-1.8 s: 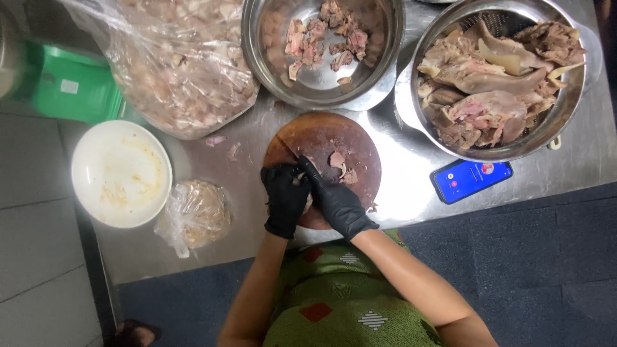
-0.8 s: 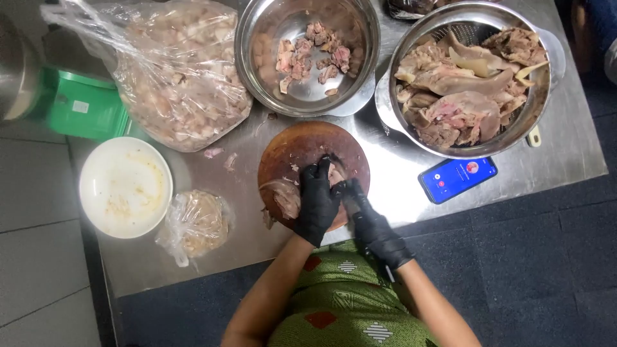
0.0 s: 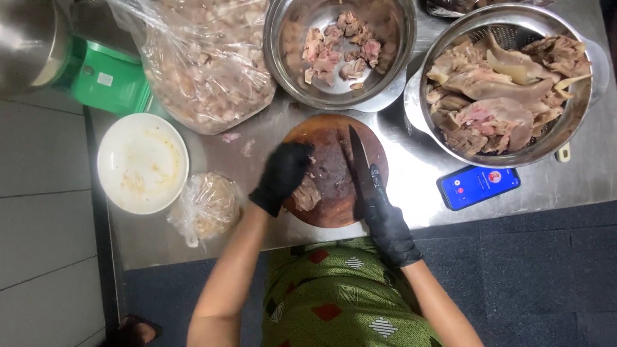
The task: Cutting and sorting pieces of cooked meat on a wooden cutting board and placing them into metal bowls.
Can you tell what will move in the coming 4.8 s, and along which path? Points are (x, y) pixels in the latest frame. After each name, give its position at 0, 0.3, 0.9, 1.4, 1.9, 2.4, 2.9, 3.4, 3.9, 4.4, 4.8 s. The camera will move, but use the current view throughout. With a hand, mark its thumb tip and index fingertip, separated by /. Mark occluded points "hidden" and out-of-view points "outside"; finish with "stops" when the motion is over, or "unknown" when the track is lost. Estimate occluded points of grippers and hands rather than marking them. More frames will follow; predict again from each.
black-handled kitchen knife: (366, 175) (362, 177) (358, 178) (357, 176) (359, 178) (346, 183) (339, 172) (332, 163) (338, 180) (313, 158) (334, 176)
chunk of cooked meat: (306, 194) (306, 194) (306, 194) (306, 194) (326, 176) (327, 180) (328, 174) (324, 176) (324, 175) (317, 181) (311, 183)
left hand: (315, 153)/(312, 150) (313, 157)/(309, 147) (314, 166)/(310, 158) (293, 119)/(289, 114) (322, 194)/(323, 170) (331, 185)/(332, 168) (326, 186)/(334, 171) (327, 186)/(325, 179) (328, 184)/(329, 177) (328, 189)/(329, 180) (315, 193)/(302, 177)
right hand: (366, 208)/(376, 182) (357, 210)/(367, 178) (354, 206)/(355, 193) (360, 206)/(360, 194) (361, 212)/(369, 182) (362, 224)/(365, 217) (353, 210)/(351, 191) (342, 199)/(333, 162) (357, 222)/(354, 206) (327, 191)/(318, 161) (350, 211)/(334, 181)

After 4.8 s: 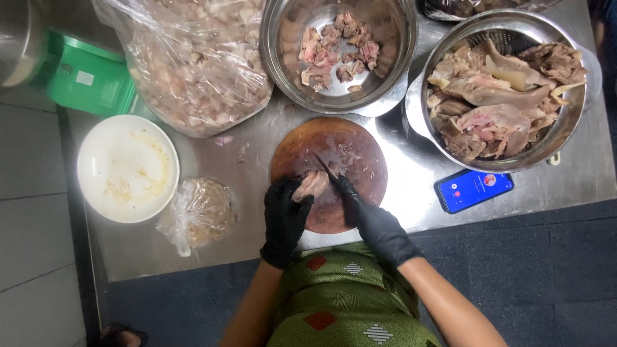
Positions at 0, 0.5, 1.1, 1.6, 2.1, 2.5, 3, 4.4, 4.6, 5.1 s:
black-handled kitchen knife: (335, 178) (327, 181) (323, 178) (370, 169) (345, 166) (353, 167) (331, 197) (324, 189) stops
chunk of cooked meat: (310, 185) (314, 186) (297, 184) (294, 189) (294, 189) (294, 189) (311, 187) (305, 181) stops
handful of thin meat slices: (333, 170) (333, 170) (333, 170) (333, 165) (313, 147) hidden hidden hidden hidden hidden
left hand: (315, 196)/(301, 179) (316, 196)/(312, 176) (305, 189)/(286, 179) (342, 173)/(341, 155) (325, 141)/(320, 143) (303, 132)/(288, 108) (311, 198)/(306, 180) (300, 189)/(288, 178) stops
right hand: (351, 214)/(335, 183) (343, 216)/(325, 188) (336, 213)/(334, 189) (375, 215)/(376, 202) (354, 205)/(355, 176) (356, 205)/(362, 174) (350, 246)/(352, 224) (342, 226)/(341, 217) (341, 222)/(339, 222) (344, 240)/(342, 212)

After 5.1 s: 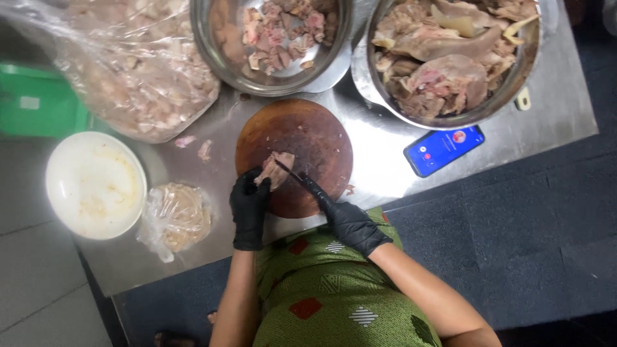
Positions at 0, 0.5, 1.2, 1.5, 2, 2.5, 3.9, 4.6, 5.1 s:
black-handled kitchen knife: (299, 179) (307, 184) (312, 153) (314, 158) (314, 158) (314, 158) (314, 158) (318, 152) (335, 172)
chunk of cooked meat: (276, 170) (279, 168) (290, 170) (287, 173) (287, 174) (284, 174) (294, 174) (279, 174) (295, 166)
left hand: (271, 177)/(258, 169) (274, 167)/(262, 157) (298, 171)/(288, 158) (297, 172)/(285, 158) (294, 168)/(278, 155) (294, 170)/(278, 156) (387, 160)/(420, 176) (281, 180)/(269, 168) (306, 171)/(297, 156)
right hand: (318, 224)/(314, 195) (330, 222)/(325, 184) (344, 164)/(359, 142) (441, 177)/(483, 165) (424, 177)/(439, 157) (421, 175)/(437, 154) (427, 216)/(449, 197) (315, 166)/(319, 187) (342, 215)/(334, 173)

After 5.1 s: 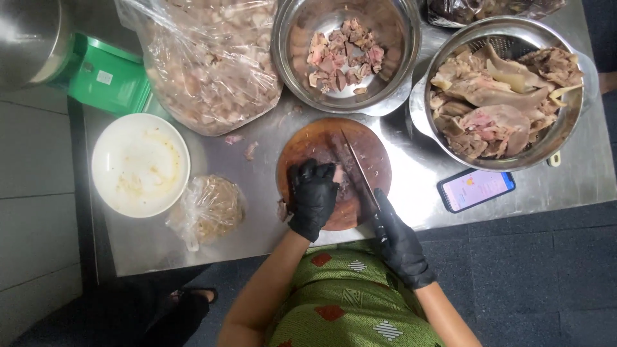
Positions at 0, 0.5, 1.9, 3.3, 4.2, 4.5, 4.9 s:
black-handled kitchen knife: (367, 188) (344, 208) (318, 184) (347, 189) (335, 173) (350, 203) (384, 201)
chunk of cooked meat: (333, 175) (307, 183) (313, 197) (318, 202) stops
left hand: (339, 183)/(333, 167) (308, 190)/(303, 179) (322, 203)/(315, 196) (322, 163)/(324, 168) (325, 156)/(321, 157) (319, 155)/(316, 162) (330, 161)/(324, 143)
right hand: (376, 229)/(377, 187) (372, 241)/(364, 238) (337, 229)/(332, 200) (364, 220)/(355, 237) (339, 224)/(340, 197) (375, 248)/(364, 219) (394, 252)/(392, 223)

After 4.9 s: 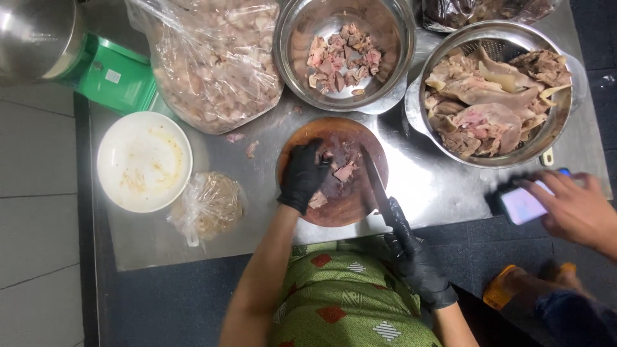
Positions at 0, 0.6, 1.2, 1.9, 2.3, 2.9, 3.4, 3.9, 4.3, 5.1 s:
black-handled kitchen knife: (382, 200) (397, 193) (364, 190) (329, 162) (368, 183) (400, 184) (337, 213) (329, 204) (322, 196) (346, 195)
chunk of cooked meat: (317, 200) (317, 200) (317, 200) (317, 200) (317, 200) (317, 200) (316, 194) (312, 193) (311, 190) (306, 184)
pink slice of cooked meat: (344, 172) (344, 172) (330, 162) (329, 154) (334, 151) hidden hidden hidden hidden hidden
left hand: (329, 160)/(323, 142) (341, 107)/(336, 88) (335, 167)/(329, 154) (331, 168)/(327, 161) (336, 160)/(330, 138) (333, 132)/(321, 102) (315, 191)/(307, 187) (318, 189)/(313, 182) (314, 183)/(307, 178) (308, 189)/(302, 181)
right hand: (390, 249)/(389, 220) (400, 237)/(398, 215) (366, 245)/(366, 221) (343, 214)/(342, 185) (378, 235)/(378, 192) (397, 222)/(402, 197) (363, 264)/(359, 251) (345, 246)/(343, 219) (339, 245)/(333, 211) (360, 240)/(352, 205)

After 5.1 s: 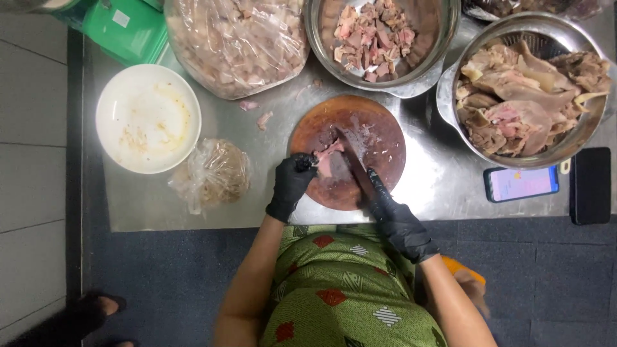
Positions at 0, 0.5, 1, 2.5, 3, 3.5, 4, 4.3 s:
black-handled kitchen knife: (362, 177) (342, 166) (350, 177) (348, 180) (422, 177) (408, 173) (378, 177) (374, 173)
left hand: (321, 167)/(317, 158) (333, 169)/(328, 168) (321, 154)/(315, 145) (315, 146)/(312, 150) (344, 139)/(348, 151) (365, 152)/(362, 160) (362, 150)/(357, 136) (358, 148)/(351, 136)
right hand: (372, 225)/(367, 188) (352, 211)/(349, 180) (363, 222)/(363, 199) (365, 226)/(363, 189) (418, 216)/(436, 179) (408, 212)/(403, 208) (382, 216)/(388, 186) (376, 217)/(381, 185)

